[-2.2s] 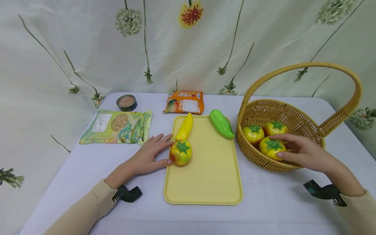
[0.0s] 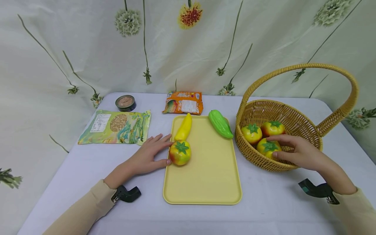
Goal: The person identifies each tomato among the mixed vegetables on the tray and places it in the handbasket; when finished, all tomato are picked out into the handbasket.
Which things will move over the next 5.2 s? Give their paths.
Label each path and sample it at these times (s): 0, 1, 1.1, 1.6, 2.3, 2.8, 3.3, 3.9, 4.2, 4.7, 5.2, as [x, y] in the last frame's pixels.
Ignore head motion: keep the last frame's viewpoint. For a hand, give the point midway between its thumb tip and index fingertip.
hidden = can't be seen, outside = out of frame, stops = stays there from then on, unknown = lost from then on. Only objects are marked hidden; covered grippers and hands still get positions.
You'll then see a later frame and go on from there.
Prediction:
right hand: [261, 147] [264, 143] [265, 143] [267, 142] [256, 138] [242, 138] [221, 141] [186, 145] [178, 145] [173, 150] [172, 153]

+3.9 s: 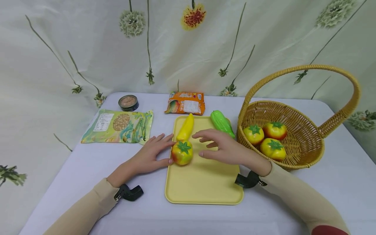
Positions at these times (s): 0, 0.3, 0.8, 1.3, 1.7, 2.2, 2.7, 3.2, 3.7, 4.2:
yellow-red tomato with green top: [182, 153] [182, 153] [182, 153] [182, 153] [182, 153] [182, 153] [188, 152] [207, 145] [235, 142] [259, 140]
right hand: [189, 145] [181, 145] [175, 150] [174, 152] [174, 152] [174, 152] [180, 151] [199, 144] [227, 141] [252, 139]

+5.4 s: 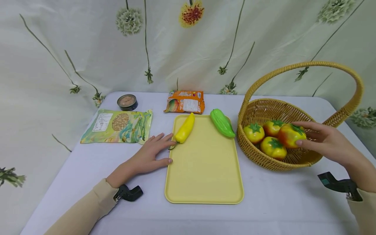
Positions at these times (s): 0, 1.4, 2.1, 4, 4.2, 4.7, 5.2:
right hand: [285, 134] [284, 136] [278, 135] [277, 132] stops

